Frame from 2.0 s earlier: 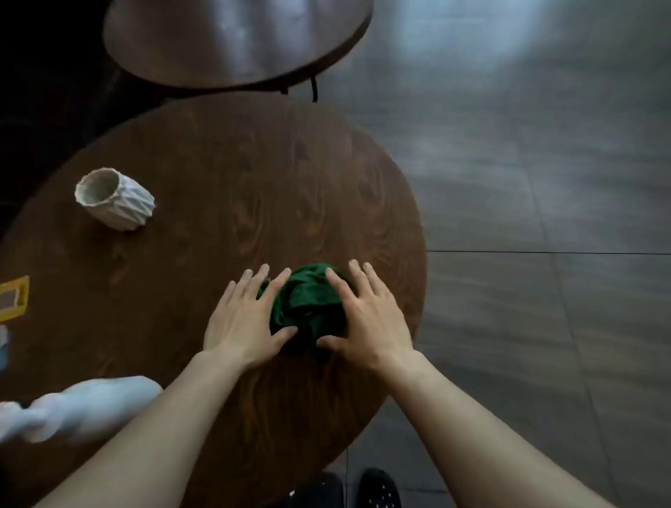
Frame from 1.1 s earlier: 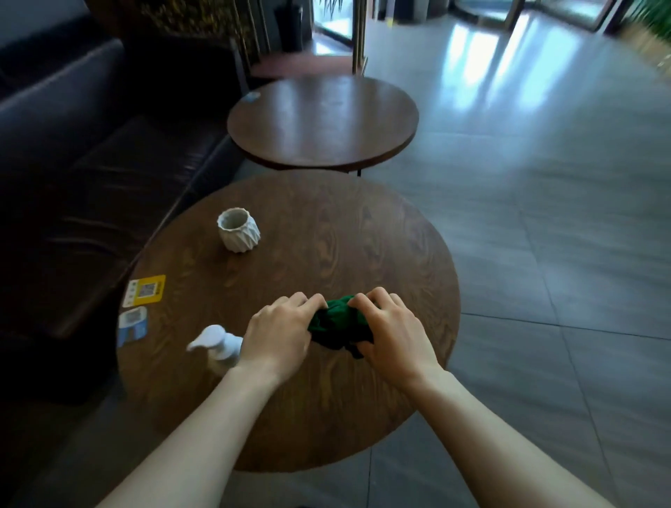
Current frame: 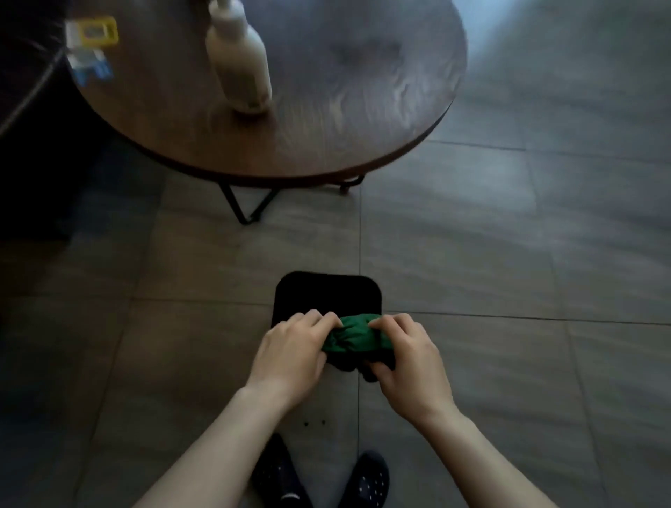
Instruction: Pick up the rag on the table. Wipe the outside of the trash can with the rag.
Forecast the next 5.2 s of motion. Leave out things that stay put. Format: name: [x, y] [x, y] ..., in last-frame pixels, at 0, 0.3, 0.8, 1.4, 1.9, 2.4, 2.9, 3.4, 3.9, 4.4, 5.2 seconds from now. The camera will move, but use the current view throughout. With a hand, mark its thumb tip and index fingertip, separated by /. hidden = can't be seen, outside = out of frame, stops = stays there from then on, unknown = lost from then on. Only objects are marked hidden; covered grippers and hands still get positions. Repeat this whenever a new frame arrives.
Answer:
green rag: [356, 340] [366, 355] [396, 308] [370, 320] [331, 298] [341, 278] [345, 269] [339, 275] [339, 298] [334, 319] [345, 273]
black trash can: [326, 306] [326, 306] [327, 309] [326, 291] [326, 286] [324, 288] [322, 287] [323, 289] stops
left hand: [321, 349]/[340, 322] [336, 378]/[342, 341] [311, 362]/[328, 343] [315, 273]/[321, 253] [313, 264]/[324, 249] [313, 265]/[323, 250] [310, 264]/[318, 248] [312, 266]/[320, 251] [313, 268]/[323, 254] stops
right hand: [368, 364]/[369, 329] [384, 379]/[380, 352] [407, 324]/[410, 306] [380, 326]/[383, 312] [307, 316]/[305, 298] [331, 288]/[327, 275] [336, 273]/[340, 259] [336, 277]/[340, 262] [331, 306]/[329, 295] [330, 330]/[320, 317] [340, 273]/[342, 261]

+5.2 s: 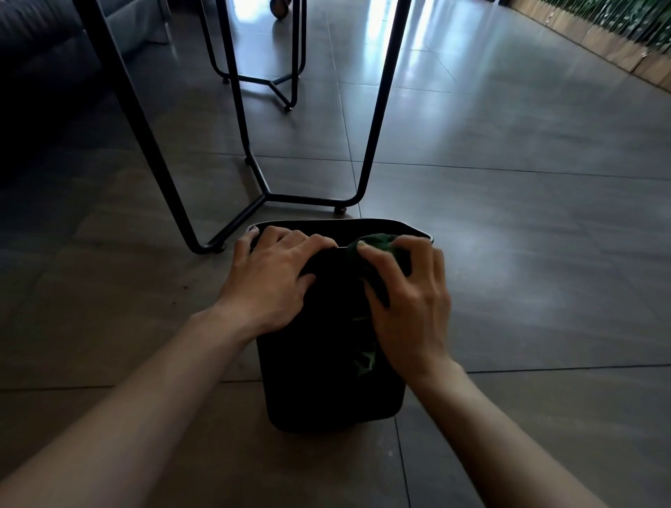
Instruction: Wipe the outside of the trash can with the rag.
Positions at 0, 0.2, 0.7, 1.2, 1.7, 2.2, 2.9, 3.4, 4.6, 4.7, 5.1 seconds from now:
green rag: [381, 267] [351, 386] [349, 333] [358, 318] [518, 341] [443, 344] [383, 259] [335, 398] [344, 392] [350, 302] [332, 423]
black trash can: [338, 323] [338, 322] [337, 317] [336, 317] [335, 346] [318, 357] [309, 348] [313, 340] [319, 344] [318, 348] [322, 342]
left hand: [314, 270]/[335, 237] [314, 270]/[333, 237] [312, 267]/[333, 235] [314, 267]/[334, 236] [300, 288]/[325, 267] [241, 273]/[258, 263] [277, 269]/[300, 216] [281, 267]/[306, 217] [285, 274]/[309, 225] [285, 275]/[310, 226] [289, 279]/[314, 232]
right hand: [369, 271]/[371, 244] [337, 406]/[322, 385] [330, 353]/[320, 331] [346, 338]/[337, 314] [522, 286]/[509, 306] [402, 302]/[402, 289] [341, 231]/[359, 192] [301, 443]/[271, 426] [315, 426]/[293, 416] [330, 327]/[319, 297] [309, 453]/[292, 435]

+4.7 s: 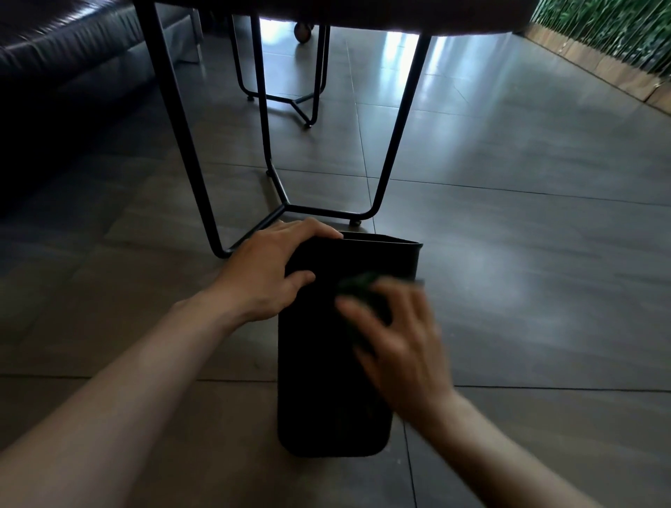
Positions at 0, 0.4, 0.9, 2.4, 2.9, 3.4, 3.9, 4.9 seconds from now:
green rag: [372, 304] [349, 418] [366, 410] [460, 325] [427, 349] [400, 289] [371, 391] [370, 410]
black trash can: [342, 344] [346, 338] [346, 335] [304, 344] [320, 348] [327, 353] [338, 348] [344, 349]
left hand: [314, 276]/[339, 233] [317, 280]/[342, 238] [319, 280]/[344, 236] [244, 276]/[262, 262] [241, 262]/[275, 232] [308, 307]/[324, 260] [308, 303]/[322, 257] [312, 303]/[327, 259]
right hand: [352, 326]/[344, 297] [327, 445]/[312, 427] [330, 446]/[320, 425] [433, 303]/[435, 256] [368, 273]/[374, 270] [377, 278]/[405, 249] [367, 414]/[335, 407] [341, 444]/[331, 424]

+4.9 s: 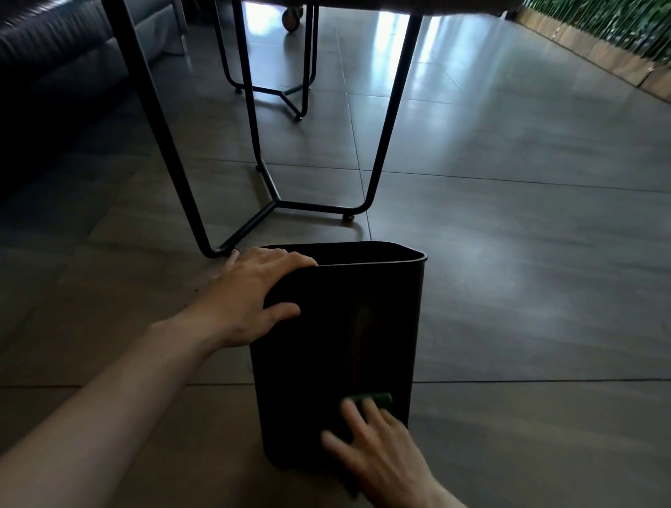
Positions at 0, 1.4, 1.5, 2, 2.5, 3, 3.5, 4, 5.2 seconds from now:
green rag: [365, 414] [371, 280] [356, 325] [358, 315] [498, 333] [417, 312] [407, 333] [422, 284] [369, 432]
black trash can: [335, 354] [337, 346] [336, 343] [335, 344] [336, 361] [296, 373] [323, 373] [326, 367] [341, 361]
left hand: [301, 306]/[315, 260] [302, 302]/[316, 256] [302, 302]/[317, 256] [300, 304]/[318, 254] [286, 318]/[321, 262] [216, 312]/[236, 277] [294, 299]/[309, 224] [321, 326]/[336, 239] [321, 317]/[340, 238]
right hand: [336, 450]/[325, 430] [348, 302]/[353, 276] [332, 360]/[325, 339] [337, 347]/[335, 324] [500, 284]/[500, 305] [398, 281]/[381, 259] [341, 271]/[351, 252] [411, 243]/[446, 214] [335, 479]/[308, 471]

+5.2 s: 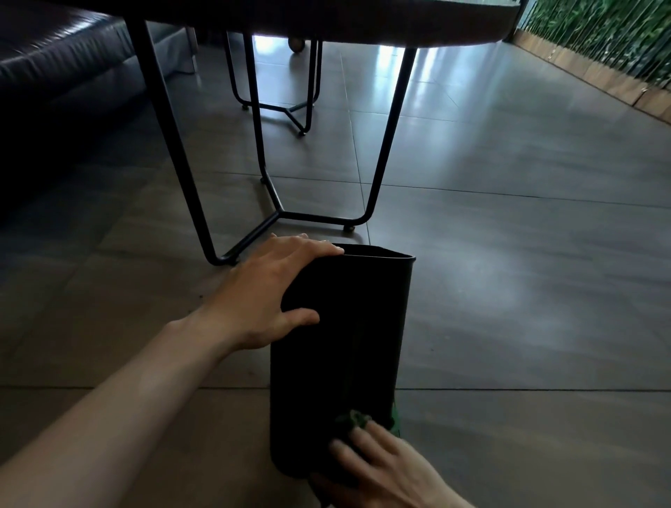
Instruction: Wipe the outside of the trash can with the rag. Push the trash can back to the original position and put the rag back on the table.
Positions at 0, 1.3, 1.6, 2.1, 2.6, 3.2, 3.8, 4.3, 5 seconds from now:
green rag: [365, 432] [361, 281] [365, 430] [373, 444] [376, 325] [418, 312] [414, 303] [443, 303] outside
black trash can: [338, 358] [333, 361] [337, 359] [331, 359] [281, 361] [277, 366] [303, 365] [330, 370] [329, 404]
left hand: [320, 318]/[338, 243] [316, 314]/[335, 243] [320, 321]/[337, 245] [318, 323]/[337, 247] [227, 319]/[247, 272] [207, 294]/[203, 288] [196, 278]/[222, 289] [244, 286]/[264, 297] outside
right hand: [331, 476]/[305, 467] [342, 296]/[351, 268] [340, 458]/[334, 448] [348, 478]/[355, 464] [354, 319]/[368, 305] [422, 288]/[418, 286] [392, 289]/[387, 296] [426, 299]/[421, 304] outside

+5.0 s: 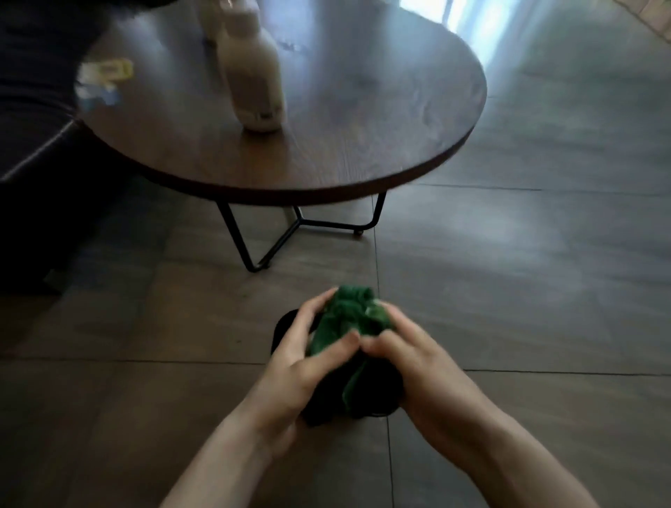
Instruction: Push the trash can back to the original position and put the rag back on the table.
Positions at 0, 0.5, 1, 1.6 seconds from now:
green rag: [348, 330] hidden outside [407, 55]

